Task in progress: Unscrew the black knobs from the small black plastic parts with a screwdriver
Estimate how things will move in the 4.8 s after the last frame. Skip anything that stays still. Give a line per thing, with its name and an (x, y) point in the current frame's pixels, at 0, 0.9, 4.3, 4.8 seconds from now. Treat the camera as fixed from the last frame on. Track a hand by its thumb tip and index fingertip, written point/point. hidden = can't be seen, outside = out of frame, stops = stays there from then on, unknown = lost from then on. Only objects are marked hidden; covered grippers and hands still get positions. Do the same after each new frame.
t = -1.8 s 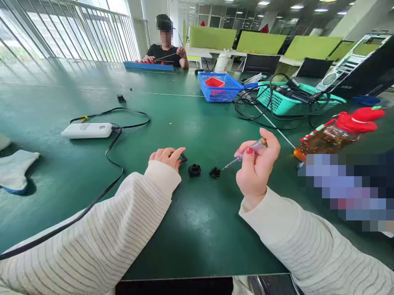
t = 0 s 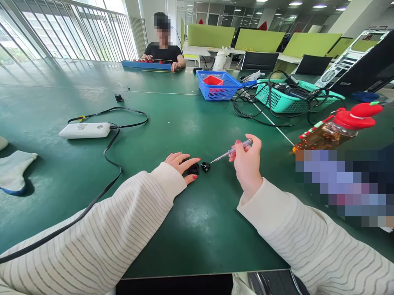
round black knob: (206, 166) (202, 172) (57, 194) (54, 196)
square black plastic socket: (193, 169) (195, 175) (46, 197) (44, 199)
flat black plastic plate: hidden hidden (43, 187) (61, 197)
left hand: (194, 174)/(198, 159) (203, 181)/(205, 165) (36, 187)/(42, 183) unknown
right hand: (237, 139)/(246, 136) (230, 143)/(235, 133) (229, 144)/(232, 133) (229, 145)/(232, 133)

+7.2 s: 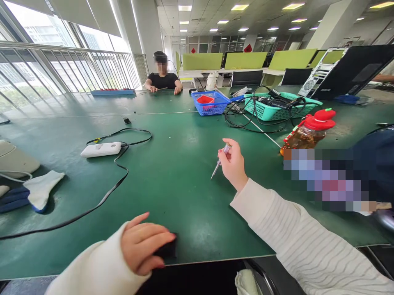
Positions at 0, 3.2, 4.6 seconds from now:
left hand: (159, 248)/(168, 234) (241, 223)/(281, 205) (199, 195)/(203, 174)

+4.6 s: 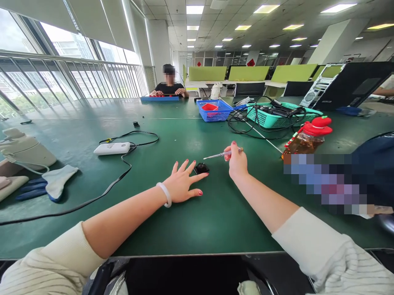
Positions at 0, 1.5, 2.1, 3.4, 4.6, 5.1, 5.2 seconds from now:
clear-handled screwdriver: (223, 154) (219, 161) (214, 162) (211, 178) stops
left hand: (202, 192)/(207, 173) (197, 184)/(199, 174) stops
right hand: (235, 139)/(226, 152) (223, 153)/(218, 162) (218, 157)/(215, 165) (208, 178)/(207, 182) (202, 179)/(210, 185) stops

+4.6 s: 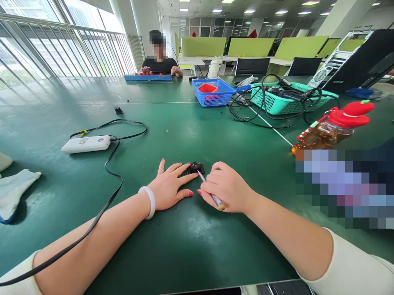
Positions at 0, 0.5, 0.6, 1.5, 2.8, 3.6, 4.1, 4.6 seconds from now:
clear-handled screwdriver: (211, 190) (211, 190) (211, 190) (213, 184) (219, 165) (218, 175) (221, 173) (212, 174)
round black knob: (197, 166) (197, 166) (197, 166) (196, 164) (204, 156) stops
square black plastic socket: (196, 170) (196, 170) (196, 170) hidden (196, 171) (197, 171) (197, 172) (192, 179)
right hand: (201, 189)/(210, 195) (200, 189)/(210, 195) (200, 189)/(210, 195) (203, 182)/(210, 190) (216, 165)/(216, 169) (215, 175)/(214, 179) (216, 171)/(214, 177) (205, 174)/(206, 179)

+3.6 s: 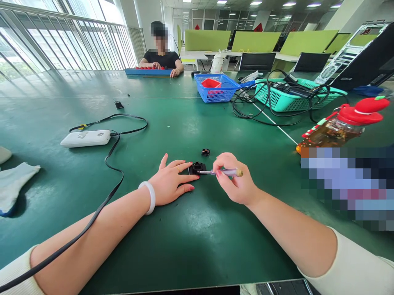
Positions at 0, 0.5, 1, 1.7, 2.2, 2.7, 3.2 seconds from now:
clear-handled screwdriver: (220, 172) (223, 169) (214, 171) (226, 157) (225, 151) (234, 158) (231, 159)
round black knob: (206, 152) (206, 152) (206, 152) (206, 152) (205, 152) (205, 178) (203, 181)
square black plastic socket: (198, 168) (198, 169) (193, 175) (190, 176) (189, 176) (191, 178) (196, 180)
flat black plastic plate: hidden hidden (184, 175) (195, 166) (177, 168) hidden hidden
left hand: (193, 186)/(198, 178) (193, 186)/(198, 178) (193, 185)/(192, 166) (186, 169)/(193, 159) (182, 165)/(181, 165) (194, 190)/(199, 174) (197, 195)/(203, 176)
right hand: (217, 172)/(216, 176) (218, 167)/(216, 174) (207, 170)/(208, 175) (229, 150)/(224, 158) (223, 148)/(220, 152) (233, 145)/(230, 159) (233, 143)/(229, 159)

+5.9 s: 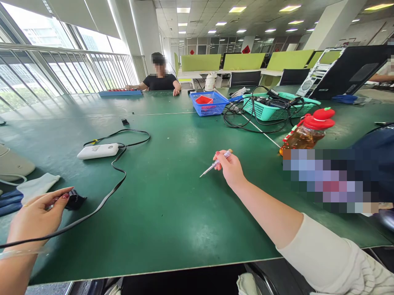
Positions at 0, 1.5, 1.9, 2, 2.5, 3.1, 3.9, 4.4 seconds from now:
clear-handled screwdriver: (216, 163) (217, 163) (218, 163) (217, 163) (218, 162) (216, 156) (204, 185) (202, 189)
round black knob: (78, 201) (82, 202) (84, 201) (83, 200) hidden hidden (190, 169) (190, 170)
square black plastic socket: (73, 203) (77, 205) (78, 205) (78, 203) (104, 211) (191, 172) (188, 171) (187, 172)
flat black plastic plate: (70, 195) hidden (72, 202) (72, 204) (96, 215) (140, 193) (181, 172) (181, 172)
right hand: (215, 151)/(215, 161) (215, 151)/(215, 161) (216, 151)/(216, 161) (216, 151)/(216, 161) (216, 150)/(217, 161) (215, 152)/(213, 157) (196, 189)/(201, 193) (193, 192)/(200, 193)

